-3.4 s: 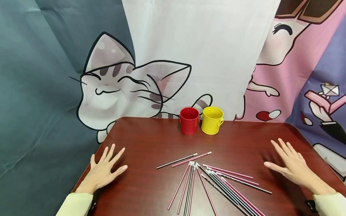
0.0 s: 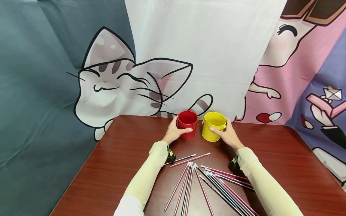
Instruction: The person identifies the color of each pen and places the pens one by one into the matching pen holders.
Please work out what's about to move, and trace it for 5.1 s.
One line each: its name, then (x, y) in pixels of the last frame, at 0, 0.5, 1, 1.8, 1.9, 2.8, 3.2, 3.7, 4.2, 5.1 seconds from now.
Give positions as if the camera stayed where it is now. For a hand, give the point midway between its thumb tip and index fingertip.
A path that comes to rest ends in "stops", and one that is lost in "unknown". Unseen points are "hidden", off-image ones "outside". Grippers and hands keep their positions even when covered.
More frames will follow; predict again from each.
red metal bucket: (188, 125) (187, 131) (188, 135) stops
yellow metal bucket: (214, 127) (216, 134) (217, 138) (218, 141) stops
left hand: (186, 122) (186, 129) (186, 133) stops
right hand: (217, 123) (221, 131) (223, 135) (224, 137) (224, 137) (225, 139) (232, 134) (227, 134) (211, 157) (214, 170)

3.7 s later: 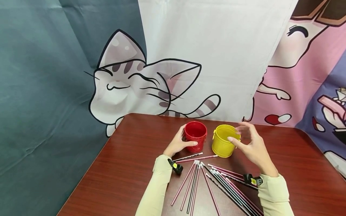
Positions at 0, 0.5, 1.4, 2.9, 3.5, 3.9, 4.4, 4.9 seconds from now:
pink striped pencil: (231, 172) (231, 172) (231, 172) (237, 165) (230, 154) (224, 148) (223, 147) (216, 145)
right hand: (234, 133) (217, 155) (221, 169) (230, 159) (229, 148) (228, 145) (226, 144) (223, 144)

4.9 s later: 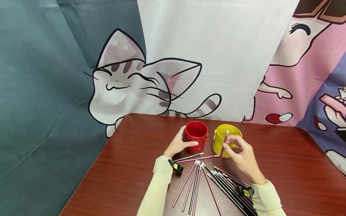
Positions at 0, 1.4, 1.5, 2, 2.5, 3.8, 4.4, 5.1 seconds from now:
pink striped pencil: (222, 151) (205, 118) (205, 118) (202, 120) (201, 124) (198, 130) (197, 130) (192, 125)
right hand: (225, 145) (207, 110) (207, 109) (203, 114) (201, 121) (197, 131) (198, 131) (213, 145)

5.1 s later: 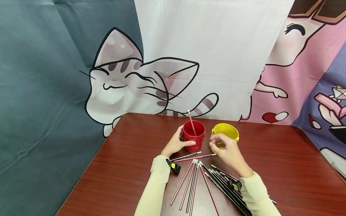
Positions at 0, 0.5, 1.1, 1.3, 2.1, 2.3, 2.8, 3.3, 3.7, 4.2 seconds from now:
pink striped pencil: (228, 175) (228, 175) (228, 175) (217, 168) (216, 167) (216, 165) (235, 166) (232, 161) (231, 155) (228, 151)
right hand: (210, 144) (219, 165) (219, 171) (219, 172) (219, 171) (219, 168) (222, 159) (225, 152) (228, 147) (230, 144)

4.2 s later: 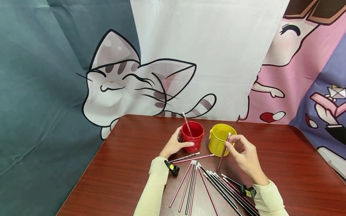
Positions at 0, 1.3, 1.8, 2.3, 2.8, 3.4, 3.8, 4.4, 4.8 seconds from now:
pink striped pencil: (224, 152) (208, 131) (200, 120) (197, 117) (196, 121) (195, 126) (195, 129) (194, 130) (190, 125)
right hand: (228, 144) (211, 122) (203, 109) (199, 107) (197, 114) (196, 124) (195, 128) (194, 131) (196, 131)

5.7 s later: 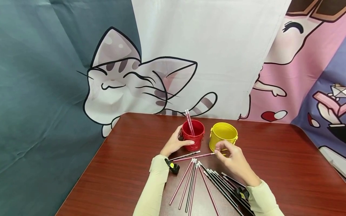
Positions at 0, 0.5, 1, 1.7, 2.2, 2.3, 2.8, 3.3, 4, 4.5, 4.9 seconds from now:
pink striped pencil: (232, 185) (232, 185) (232, 185) (232, 185) (223, 180) (223, 179) (224, 177) (237, 184) (236, 165) (232, 153) (229, 150)
right hand: (215, 152) (225, 174) (231, 183) (231, 181) (231, 182) (231, 182) (231, 181) (226, 170) (231, 145) (235, 139) (234, 138)

